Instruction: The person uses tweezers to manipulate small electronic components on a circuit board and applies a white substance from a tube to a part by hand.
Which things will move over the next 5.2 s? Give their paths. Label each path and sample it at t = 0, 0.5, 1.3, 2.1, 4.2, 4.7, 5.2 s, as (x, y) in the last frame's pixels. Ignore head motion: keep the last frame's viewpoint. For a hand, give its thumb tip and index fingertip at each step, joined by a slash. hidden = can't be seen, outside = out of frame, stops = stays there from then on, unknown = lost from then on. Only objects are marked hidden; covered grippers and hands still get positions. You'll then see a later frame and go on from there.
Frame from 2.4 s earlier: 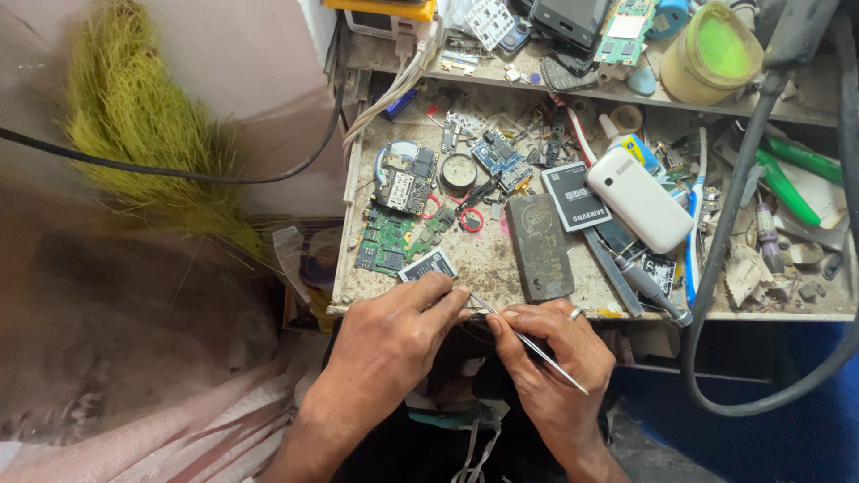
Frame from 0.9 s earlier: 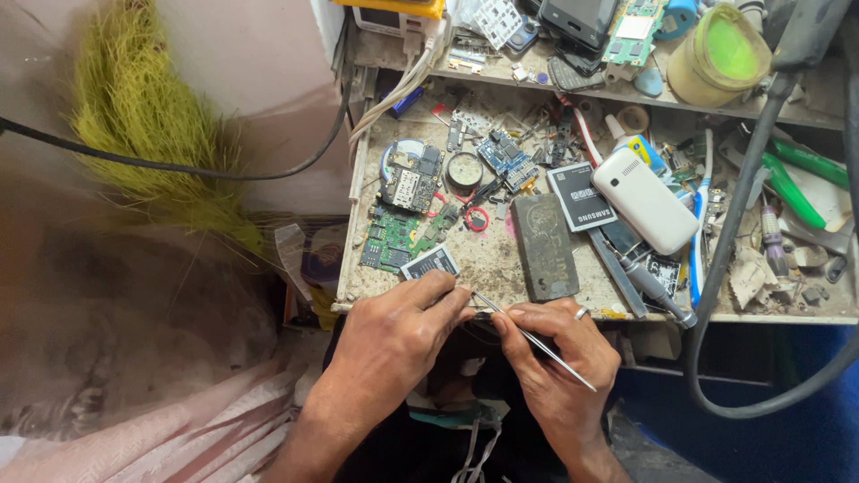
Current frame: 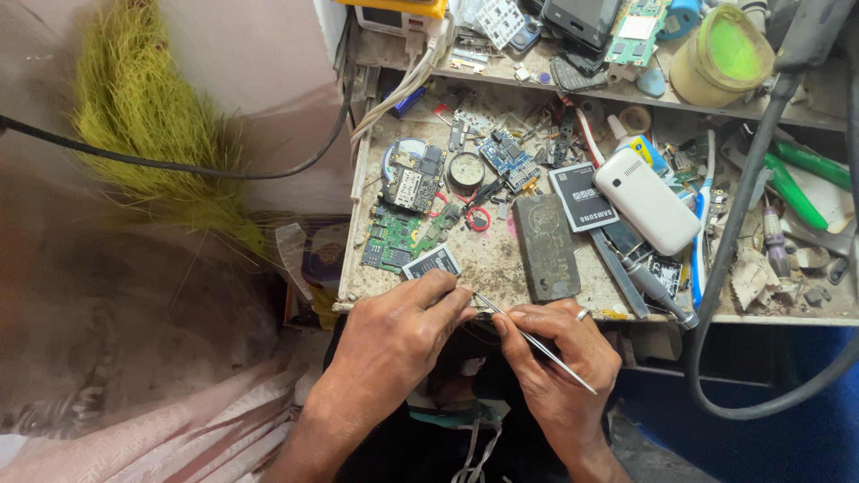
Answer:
metal tweezers: (537, 345) (538, 346) (544, 346) (532, 346) hidden hidden (461, 428)
left hand: (469, 321)/(466, 293) (458, 323)/(466, 299) (466, 314)/(460, 292) (460, 319)/(461, 299) (513, 469)/(512, 455) (550, 450)/(547, 442) (424, 455)/(434, 435)

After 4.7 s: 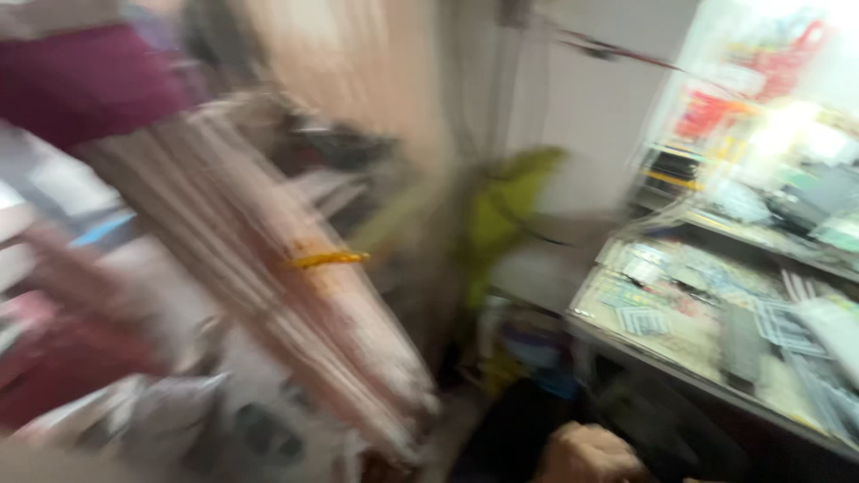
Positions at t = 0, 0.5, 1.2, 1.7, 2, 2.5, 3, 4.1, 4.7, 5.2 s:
metal tweezers: hidden (463, 438) (361, 456) (400, 397) (397, 390) (458, 399) (439, 367) (419, 341) stops
small glue tube with white nozzle: hidden hidden hidden hidden (783, 236) (502, 385) (508, 342) (492, 305) stops
small translucent tube cap: hidden hidden hidden hidden (774, 220) (488, 375) hidden hidden hidden hidden
left hand: (550, 459)/(547, 451) (428, 466)/(438, 447) (411, 445)/(411, 440) (426, 402)/(431, 393) (421, 390)/(433, 380) (485, 379)/(479, 357) (456, 341)/(444, 324) (443, 322)/(434, 299) stops
right hand: (746, 429)/(768, 423) (438, 466)/(452, 445) (620, 209)/(634, 207) (728, 205)/(739, 214) (773, 248)/(778, 250) (497, 385)/(503, 369) (506, 343)/(511, 325) (497, 313)/(500, 292) stops

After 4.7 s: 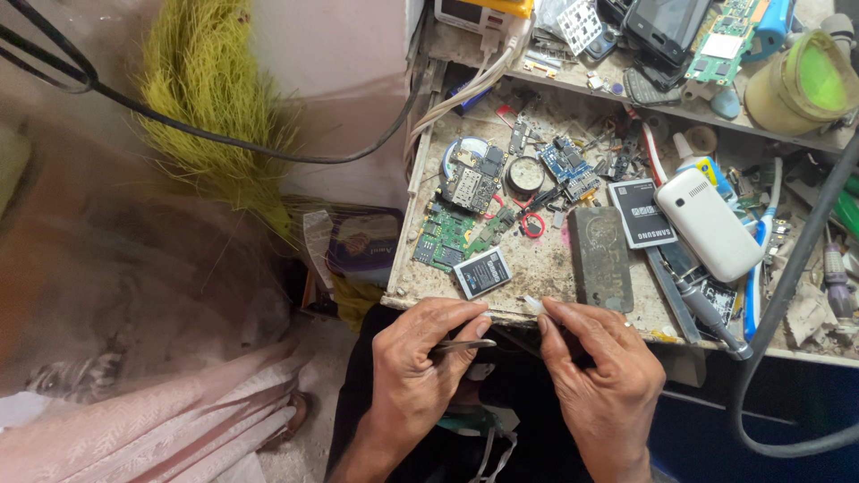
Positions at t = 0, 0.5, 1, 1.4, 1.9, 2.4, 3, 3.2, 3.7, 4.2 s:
metal tweezers: (460, 346) (461, 344) (519, 371) (516, 368) (521, 363) (517, 365) (453, 343) (461, 354) (500, 369) (479, 332)
small glue tube with white nozzle: (541, 311) (542, 311) (541, 312) (565, 312) (600, 337) (594, 338) (535, 361) (533, 366) (556, 355) (658, 269)
small translucent tube cap: hidden hidden hidden hidden hidden hidden (510, 336) (520, 348) (543, 337) (654, 249)
left hand: (488, 326)/(483, 303) (488, 326)/(483, 303) (508, 345)/(508, 322) (513, 339)/(511, 319) (521, 337)/(515, 318) (519, 334)/(513, 315) (502, 342)/(510, 330) (511, 352)/(517, 338) (522, 361)/(522, 322) (504, 325)/(499, 307)
right hand: (545, 320)/(554, 302) (547, 319)/(553, 299) (544, 321)/(552, 301) (567, 323)/(579, 302) (600, 348)/(613, 324) (595, 348)/(604, 327) (540, 374)/(542, 352) (535, 378)/(537, 355) (557, 366)/(558, 334) (652, 280)/(666, 268)

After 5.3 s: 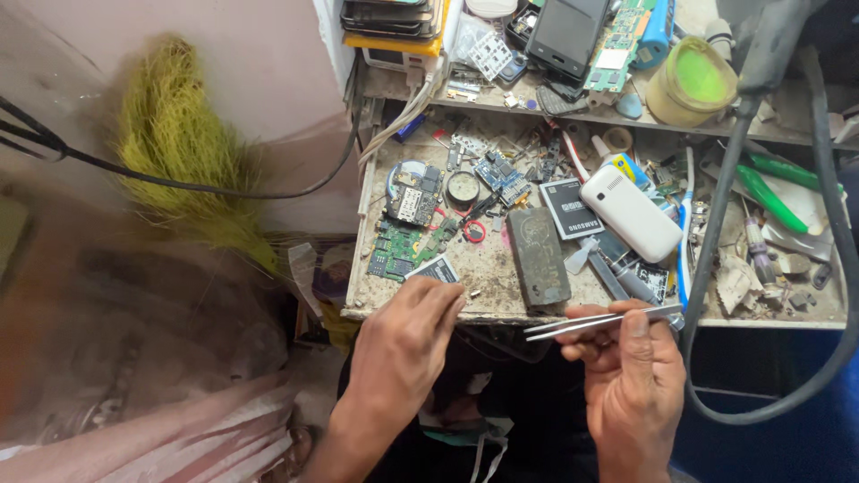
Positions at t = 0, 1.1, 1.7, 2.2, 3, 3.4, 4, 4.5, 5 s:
metal tweezers: (604, 321) (508, 333) (501, 334) (510, 314) (544, 322) (540, 316) stops
right hand: (639, 321)/(613, 307) (501, 304)/(490, 296) (493, 305)/(489, 303) (517, 298)/(515, 300) (531, 330)/(552, 315) (529, 326)/(548, 307) (531, 326)/(548, 306) (528, 324)/(546, 304) (532, 320)/(555, 303)

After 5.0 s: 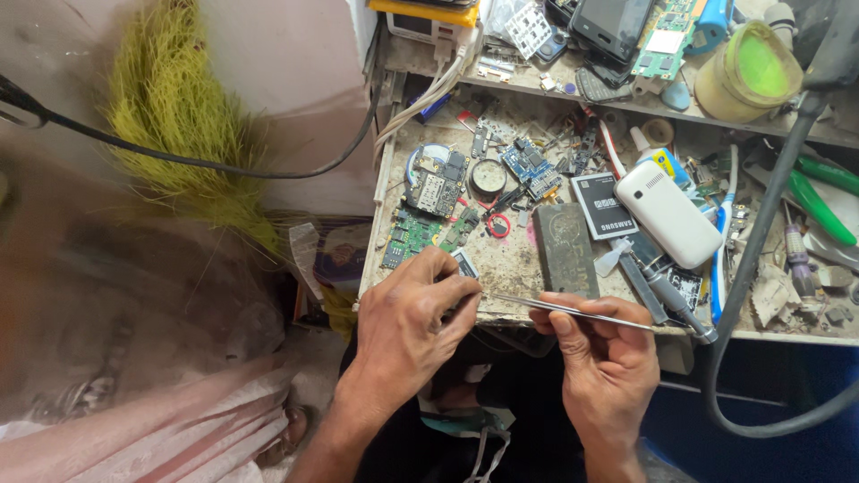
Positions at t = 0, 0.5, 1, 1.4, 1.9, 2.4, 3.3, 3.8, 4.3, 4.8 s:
metal tweezers: (569, 311) (564, 310) (563, 310) (562, 310) (563, 309) (562, 307) (563, 304) (604, 323) (526, 308) (524, 308)
right hand: (559, 319)/(584, 302) (551, 317)/(574, 300) (548, 318)/(572, 301) (552, 320)/(576, 300) (550, 317)/(576, 300) (550, 316)/(574, 296) (549, 315)/(572, 296) (590, 324)/(603, 307) (502, 311)/(507, 293) (490, 304)/(492, 288)

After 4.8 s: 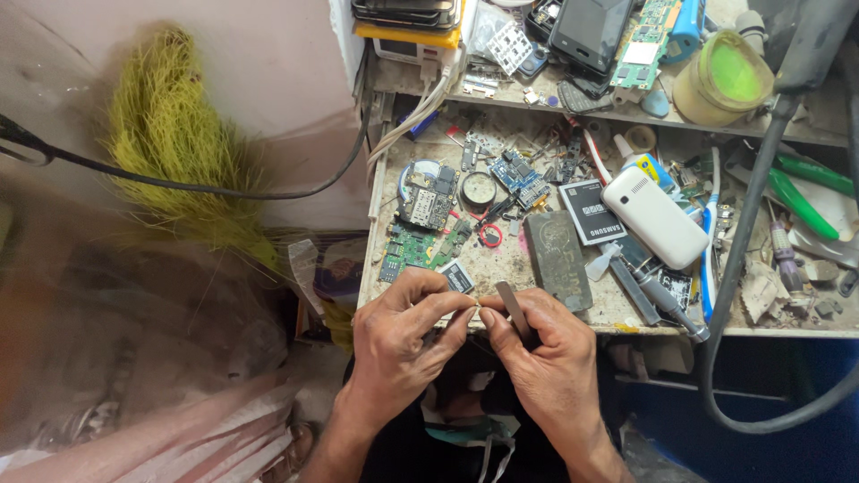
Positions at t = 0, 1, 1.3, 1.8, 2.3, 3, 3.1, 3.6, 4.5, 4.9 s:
metal tweezers: (518, 317) (517, 318) (515, 319) (515, 321) (517, 323) (698, 291) (684, 276) hidden hidden hidden
right hand: (485, 315)/(486, 299) (484, 315)/(488, 300) (483, 316)/(487, 301) (483, 316)/(486, 303) (486, 317)/(489, 302) (672, 298)/(695, 286) (662, 295)/(671, 281) (621, 280)/(632, 266) (595, 274)/(623, 265) (575, 284)/(593, 278)

